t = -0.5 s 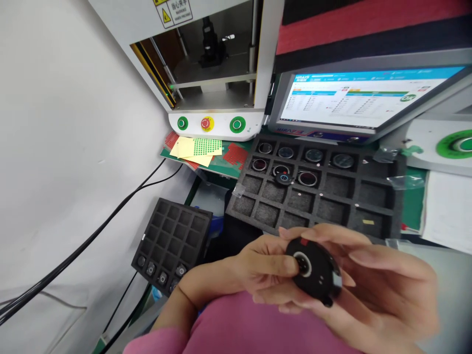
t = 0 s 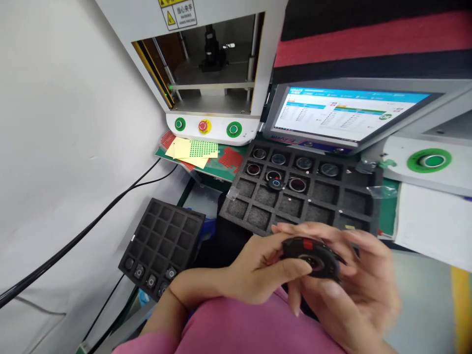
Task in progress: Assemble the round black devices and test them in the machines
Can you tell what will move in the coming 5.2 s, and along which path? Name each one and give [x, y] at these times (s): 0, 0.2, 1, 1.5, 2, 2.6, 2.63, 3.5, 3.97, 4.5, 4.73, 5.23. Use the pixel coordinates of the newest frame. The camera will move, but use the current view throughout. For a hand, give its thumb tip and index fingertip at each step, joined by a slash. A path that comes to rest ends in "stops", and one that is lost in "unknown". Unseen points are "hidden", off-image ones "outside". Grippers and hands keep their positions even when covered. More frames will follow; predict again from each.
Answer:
round black watch device: [310, 259] [313, 255] [309, 270] [333, 257] [401, 252] [365, 219] [356, 214] [323, 190] stops
round black watch device: [276, 183] [276, 183] [276, 183] [276, 183] [279, 178] [283, 175] [286, 175] [399, 249] [397, 272] [403, 285] [407, 281] [394, 282]
left hand: [313, 264]/[328, 275] [319, 268]/[326, 277] [289, 262]/[326, 293] [313, 245]/[352, 278] [277, 188]/[281, 174] [278, 183]/[285, 172] [281, 183]/[287, 173] [349, 259]/[370, 263] [359, 272]/[366, 262] [350, 269]/[373, 271] [362, 277]/[400, 277] [386, 286]/[343, 265]
right hand: [320, 266]/[344, 232] [309, 253]/[336, 235] [304, 282]/[380, 268] [326, 268]/[395, 261] [380, 260]/[469, 263] [351, 223]/[387, 218] [346, 217]/[373, 211] [357, 253]/[373, 243] [399, 288]/[387, 266] [413, 280]/[394, 287] [444, 289]/[398, 276] [367, 293]/[445, 274]

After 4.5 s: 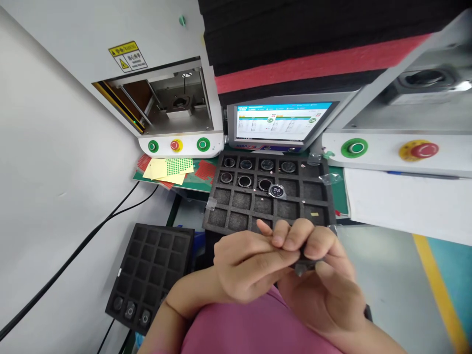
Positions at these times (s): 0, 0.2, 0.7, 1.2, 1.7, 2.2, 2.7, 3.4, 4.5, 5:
round black watch device: [277, 191] [277, 191] [277, 191] [277, 191] [277, 191] [284, 187] [316, 203] [255, 221] [248, 166] [248, 166]
round black watch device: [304, 264] [305, 260] [294, 263] [290, 269] [318, 273] [356, 260] [365, 248] [306, 246] [276, 170] [276, 170]
round black watch device: [180, 101] [180, 101] [180, 101] [180, 101] [180, 101] [180, 101] [180, 101] [180, 101] [180, 101] [180, 113]
left hand: [287, 259]/[300, 257] [295, 263]/[311, 257] [298, 267]/[282, 256] [276, 253]/[291, 257] [307, 263]/[315, 265] [287, 201]/[286, 187] [320, 226]/[317, 189] [264, 253]/[262, 207] [186, 102]/[181, 101] unknown
right hand: [314, 258]/[307, 266] [329, 260]/[311, 256] [291, 276]/[321, 248] [278, 280]/[335, 258] [306, 286]/[366, 272] [337, 263]/[393, 264] [351, 258]/[425, 261] [306, 256]/[334, 242] [303, 152]/[304, 146] unknown

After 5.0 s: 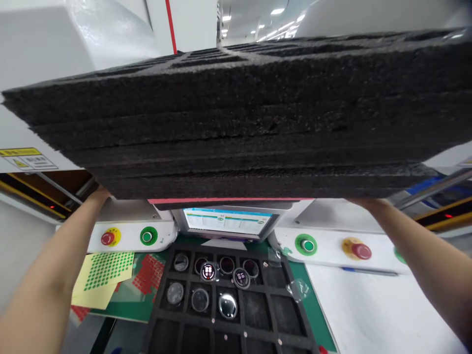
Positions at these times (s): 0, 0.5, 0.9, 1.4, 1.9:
round black watch device: [208, 271] [208, 271] [208, 271] [211, 274] outside
round black watch device: [241, 278] [241, 278] [241, 278] [240, 278] outside
round black watch device: [126, 202] [121, 220] outside outside hidden
round black watch device: hidden [367, 216] outside outside outside

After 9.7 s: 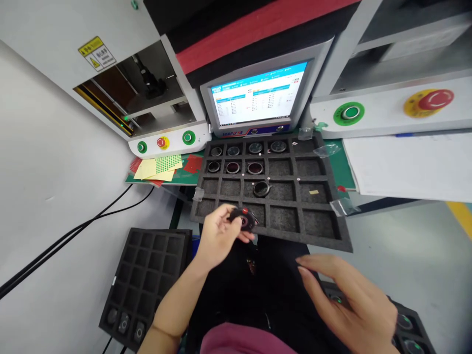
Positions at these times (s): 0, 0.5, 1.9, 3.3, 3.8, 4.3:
round black watch device: [243, 219] [259, 291] [280, 305] [283, 304] [245, 244] [261, 250]
left hand: [246, 212]/[244, 216] [266, 302]/[268, 293] [276, 305]/[279, 296] [280, 310]/[284, 295] [250, 238]/[249, 243] [262, 247]/[259, 250]
right hand: [304, 264]/[300, 270] [270, 298]/[268, 299] [292, 305]/[290, 314] [299, 302]/[295, 312] [360, 230]/[376, 226] [335, 239]/[366, 225]

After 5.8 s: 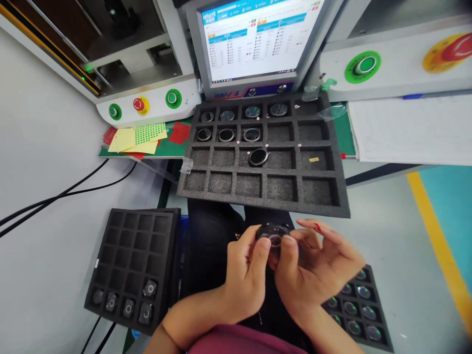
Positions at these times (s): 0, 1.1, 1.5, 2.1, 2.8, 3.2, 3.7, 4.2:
round black watch device: [274, 238] [279, 132] stops
round black watch device: [258, 157] [255, 147] [255, 154] [269, 261] [273, 265] [275, 267] [271, 262] [266, 240]
left hand: [268, 237]/[285, 246] [274, 150]/[263, 137] [255, 154]/[261, 157] [281, 276]/[285, 261] [280, 275]/[288, 263] [285, 279]/[291, 267] [281, 273]/[286, 258] [259, 230]/[263, 223]
right hand: [280, 235]/[317, 234] [381, 245]/[416, 243] [360, 253]/[369, 249] [301, 276]/[338, 284] [298, 274]/[326, 280] [296, 276]/[313, 275] [299, 273]/[359, 259] [301, 270]/[329, 266]

